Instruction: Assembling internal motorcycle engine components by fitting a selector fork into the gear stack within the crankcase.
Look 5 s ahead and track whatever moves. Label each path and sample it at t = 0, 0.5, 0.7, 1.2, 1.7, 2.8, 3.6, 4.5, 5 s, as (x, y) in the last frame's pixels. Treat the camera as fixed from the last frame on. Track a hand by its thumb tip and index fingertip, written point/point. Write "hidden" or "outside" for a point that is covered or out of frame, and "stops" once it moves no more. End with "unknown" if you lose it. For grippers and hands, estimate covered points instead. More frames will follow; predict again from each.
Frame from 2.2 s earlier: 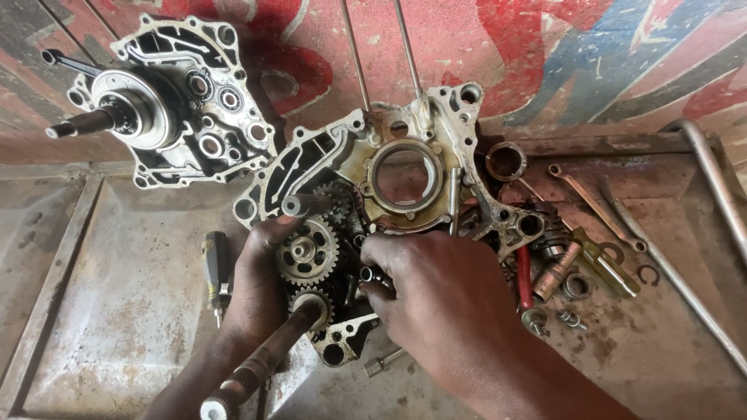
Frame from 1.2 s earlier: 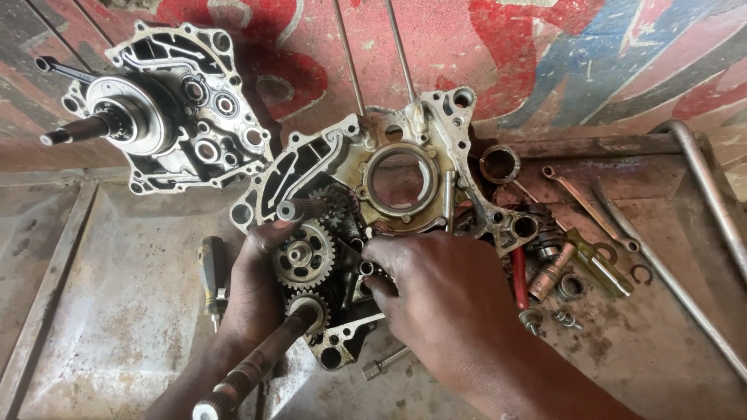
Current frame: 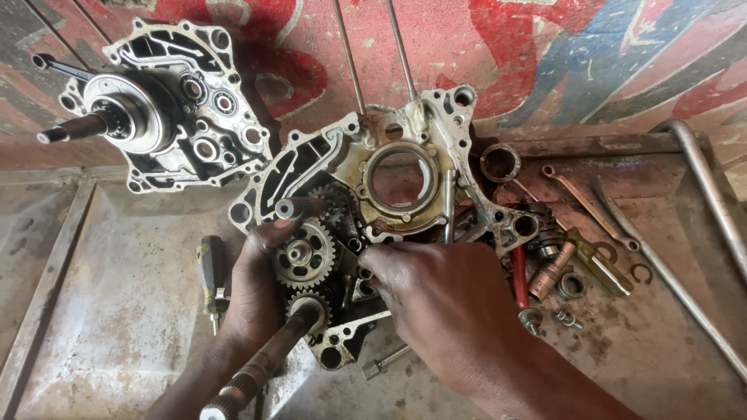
metal selector fork: (362, 265) (360, 263) (355, 266) (357, 268) (354, 271) (377, 242) (385, 262) (362, 272) (361, 276)
right hand: (400, 274)/(367, 278) (401, 264)/(365, 262) (388, 272)/(357, 269) (378, 291)/(354, 272) (390, 287)/(344, 269) (380, 255)/(381, 264) (355, 267)/(350, 260) (358, 286)/(354, 269) (361, 298)/(368, 277)

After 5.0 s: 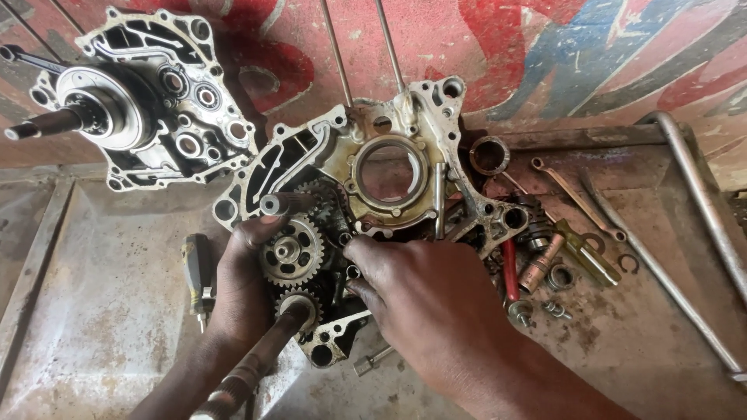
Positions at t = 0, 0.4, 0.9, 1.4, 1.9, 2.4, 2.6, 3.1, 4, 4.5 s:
metal selector fork: (353, 272) (352, 269) (355, 266) (354, 270) (353, 262) (354, 262) (355, 265) (353, 267) (357, 261) (355, 257)
right hand: (352, 294)/(360, 272) (350, 285)/(364, 282) (352, 284)/(365, 278) (365, 291)/(365, 279) (347, 276)/(350, 256) (356, 278)/(359, 266) (362, 282)/(375, 279) (360, 283)/(355, 278) (355, 277)/(347, 258) (351, 276)/(348, 242)

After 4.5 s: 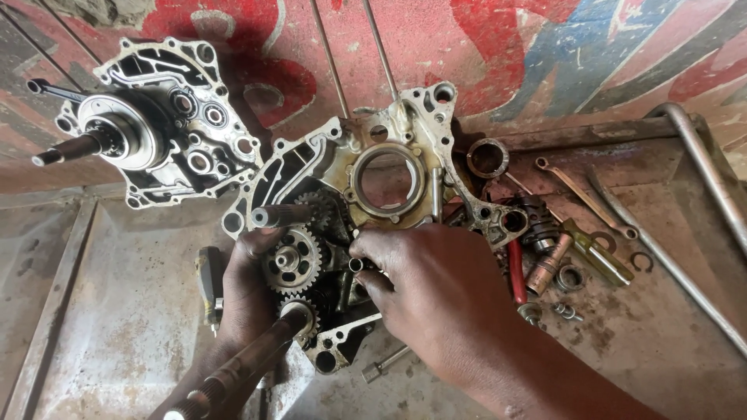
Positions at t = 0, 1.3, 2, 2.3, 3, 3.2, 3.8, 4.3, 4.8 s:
metal selector fork: (357, 265) (349, 268) (354, 258) (355, 254) (368, 252) (365, 250) (368, 246) stops
left hand: (279, 229)/(314, 199) (280, 231)/(329, 218) (283, 230)/(304, 217) (276, 229)/(311, 208) (281, 229)/(301, 203) (282, 228)/(303, 201) (286, 228)/(302, 204) (287, 228)/(308, 201) (285, 228)/(300, 201)
right hand: (353, 284)/(349, 251) (360, 292)/(346, 246) (364, 273)/(348, 243) (356, 269)/(349, 238) (372, 264)/(354, 240) (373, 261)/(355, 232) stops

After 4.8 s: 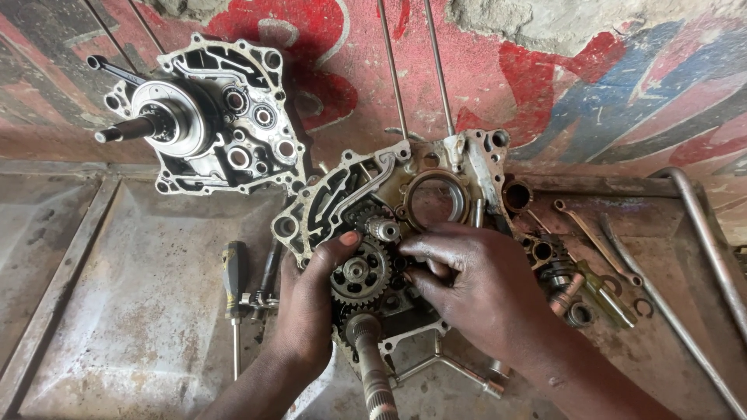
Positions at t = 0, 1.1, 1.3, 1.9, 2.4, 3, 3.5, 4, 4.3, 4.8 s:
metal selector fork: (410, 262) (413, 263) (408, 274) (412, 294) (429, 286) (412, 264) (402, 276) (394, 291) stops
left hand: (347, 237)/(351, 212) (349, 237)/(357, 215) (347, 236)/(360, 214) (346, 237)/(365, 219) (346, 238)/(361, 221) (343, 238)/(362, 242) (337, 236)/(376, 228) (330, 237)/(366, 235) (330, 237)/(366, 217) (333, 234)/(364, 219)
right hand: (408, 277)/(396, 250) (412, 279)/(398, 251) (405, 291)/(395, 256) (432, 315)/(423, 288) (427, 310)/(430, 311) (420, 290)/(411, 269) (383, 283)/(385, 265) (390, 319)/(378, 273) (378, 312)/(380, 273) (384, 311)/(385, 289)

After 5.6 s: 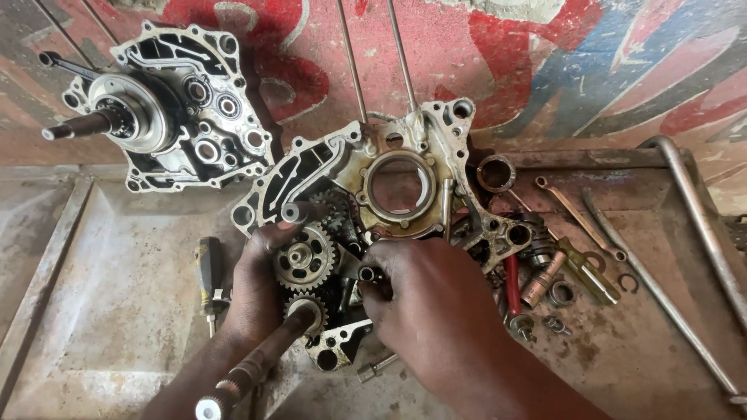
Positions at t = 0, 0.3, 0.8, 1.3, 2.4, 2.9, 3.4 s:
metal selector fork: (365, 273) (363, 274) (364, 272) (351, 287) (364, 267) (360, 264) (359, 270)
right hand: (360, 298)/(352, 266) (361, 303)/(362, 252) (359, 294)/(360, 256) (346, 312)/(364, 307) (359, 277)/(373, 269) (353, 280)/(358, 254) (353, 288)/(360, 261)

